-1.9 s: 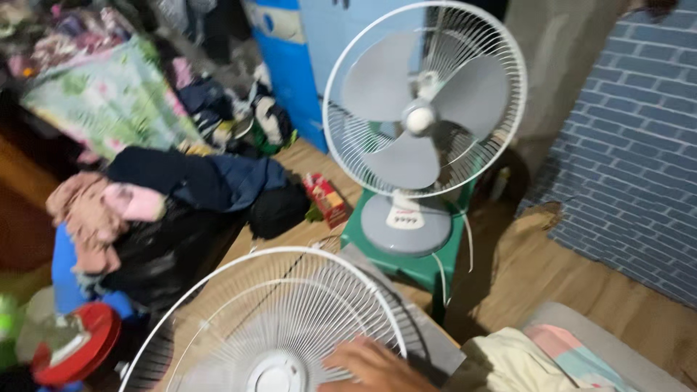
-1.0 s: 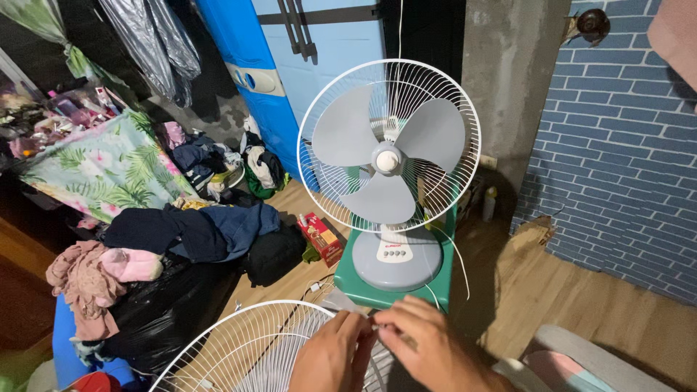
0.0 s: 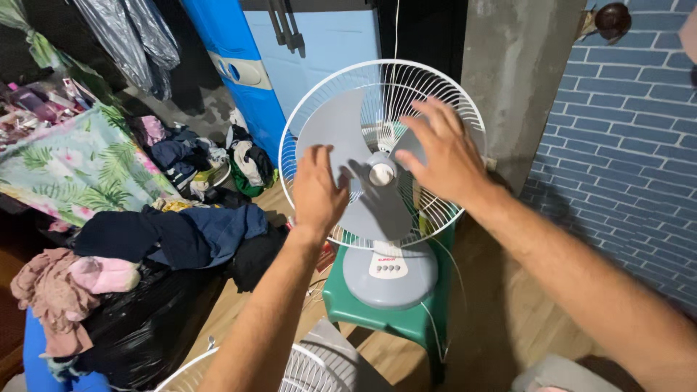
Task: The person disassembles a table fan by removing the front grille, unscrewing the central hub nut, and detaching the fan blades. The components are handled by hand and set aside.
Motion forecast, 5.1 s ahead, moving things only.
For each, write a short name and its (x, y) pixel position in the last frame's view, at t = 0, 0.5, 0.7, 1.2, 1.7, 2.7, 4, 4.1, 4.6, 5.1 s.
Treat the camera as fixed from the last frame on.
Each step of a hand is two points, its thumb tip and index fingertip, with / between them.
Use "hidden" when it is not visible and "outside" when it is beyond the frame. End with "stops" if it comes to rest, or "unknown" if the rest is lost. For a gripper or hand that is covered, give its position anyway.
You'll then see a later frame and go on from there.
left hand: (345, 175)/(330, 146) (318, 175)/(278, 157) (316, 201)/(289, 215) (370, 242)/(379, 241) (384, 242)/(399, 240) (359, 199)/(353, 197) (358, 174)/(360, 179) stops
right hand: (399, 157)/(405, 118) (389, 101)/(395, 42) (385, 91)/(390, 52) (382, 87)/(391, 57) (381, 87)/(392, 54) (387, 107)/(392, 78) (386, 166)/(368, 182) stops

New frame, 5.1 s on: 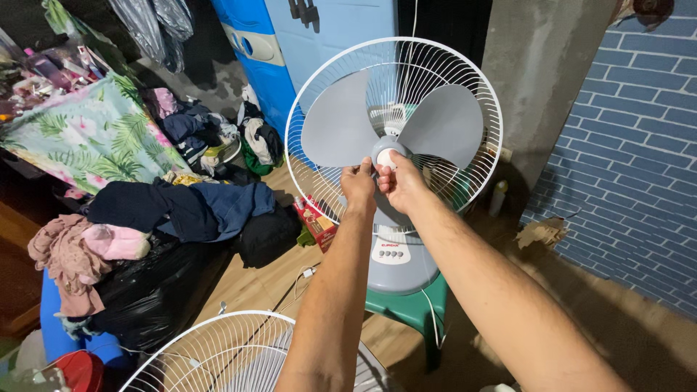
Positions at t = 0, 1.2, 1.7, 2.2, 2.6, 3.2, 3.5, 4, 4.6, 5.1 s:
left hand: (367, 159)/(366, 159) (366, 158)/(365, 160) (365, 160)/(363, 162) (365, 160)/(363, 161) (365, 160)/(364, 163) (367, 161)/(369, 168) (388, 164)/(383, 141) (397, 148)/(398, 125) (384, 181)/(379, 159) (406, 179)/(416, 165)
right hand: (393, 151)/(379, 166) (390, 152)/(382, 162) (389, 152)/(380, 164) (386, 152)/(380, 165) (385, 151)/(380, 166) (405, 154)/(388, 179) (405, 193)/(442, 147) (381, 196)/(420, 155) (406, 195)/(414, 149) (406, 182)/(411, 152)

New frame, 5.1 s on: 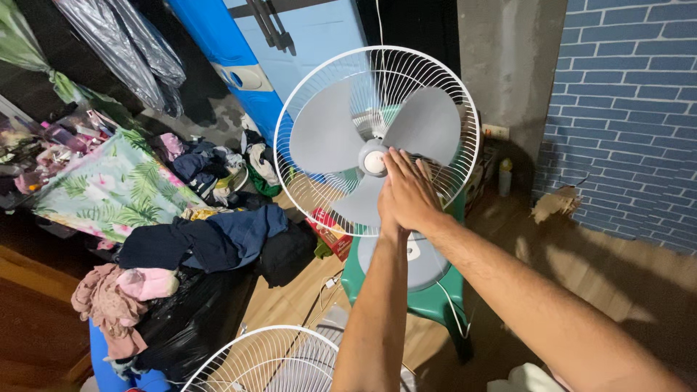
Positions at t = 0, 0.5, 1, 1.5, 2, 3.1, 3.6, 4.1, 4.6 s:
left hand: (394, 180)/(401, 165) (389, 181)/(388, 176) (371, 149)/(369, 149) (365, 158)/(369, 152) (369, 147)/(367, 151) (365, 143)/(364, 151) (365, 141)/(363, 146) (366, 140)/(364, 143) (357, 154)/(356, 146)
right hand: (390, 184)/(390, 155) (395, 178)/(400, 162) (385, 156)/(368, 164) (380, 156)/(370, 161) (379, 151)/(370, 165) (377, 150)/(371, 162) (376, 156)/(370, 175) (365, 203)/(390, 166) (374, 173)/(358, 146)

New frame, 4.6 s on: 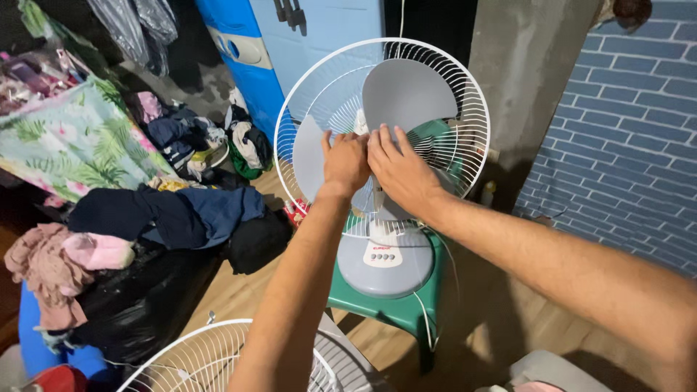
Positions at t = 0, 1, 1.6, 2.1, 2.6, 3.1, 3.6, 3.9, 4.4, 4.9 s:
left hand: (367, 148)/(366, 140) (390, 198)/(366, 172) (379, 189)/(355, 163) (360, 177)/(346, 159) (353, 152)/(357, 156) (360, 159)/(358, 158) (376, 174)/(362, 160) (374, 172)/(363, 161) stops
right hand: (385, 172)/(374, 140) (399, 156)/(383, 130) (395, 171)/(385, 129) (384, 178)/(381, 147) (377, 172)/(385, 149) (382, 164)/(389, 152) (385, 158)/(394, 153) (385, 163)/(394, 159) (373, 159)/(392, 163) (373, 152)/(389, 165)

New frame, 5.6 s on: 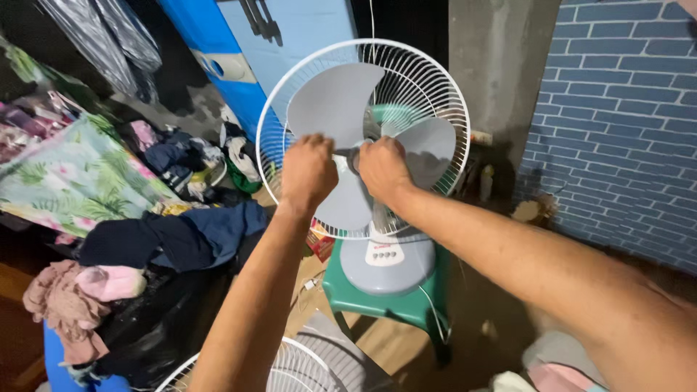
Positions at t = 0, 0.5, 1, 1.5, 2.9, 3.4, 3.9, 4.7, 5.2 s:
left hand: (328, 161)/(330, 154) (356, 145)/(362, 132) (341, 153)/(349, 140) (346, 183)/(344, 149) (377, 212)/(366, 184) (363, 206)/(362, 204) (403, 151)/(392, 132) (349, 157)/(348, 151) (345, 181)/(342, 163)
right hand: (371, 172)/(379, 163) (371, 166)/(368, 159) (366, 172)/(370, 166) (362, 170)/(360, 162) (362, 172)/(359, 161) (364, 171)/(363, 164) (367, 180)/(361, 165) (367, 174)/(364, 158) (364, 171)/(358, 157)

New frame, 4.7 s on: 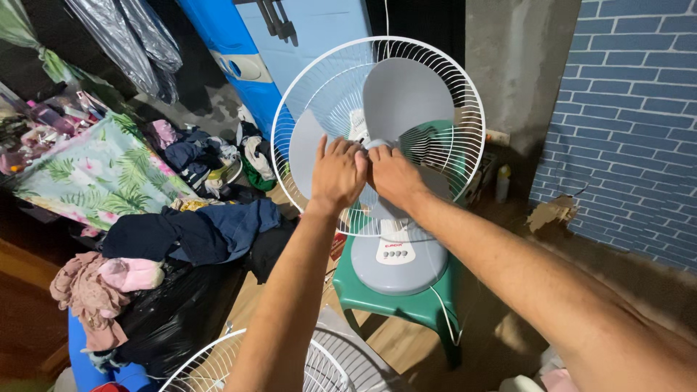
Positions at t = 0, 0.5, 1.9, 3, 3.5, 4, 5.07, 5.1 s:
left hand: (361, 155)/(360, 149) (357, 179)/(353, 161) (361, 139)/(360, 130) (400, 203)/(394, 188) (344, 166)/(349, 147) (368, 196)/(362, 172) (372, 197)/(374, 190) (367, 191)/(370, 184)
right hand: (378, 172)/(376, 156) (375, 169)/(369, 155) (373, 166)/(384, 150) (369, 168)/(377, 156) (375, 166)/(376, 156) (374, 164)/(380, 154) (367, 164)/(387, 147) (368, 164)/(388, 146)

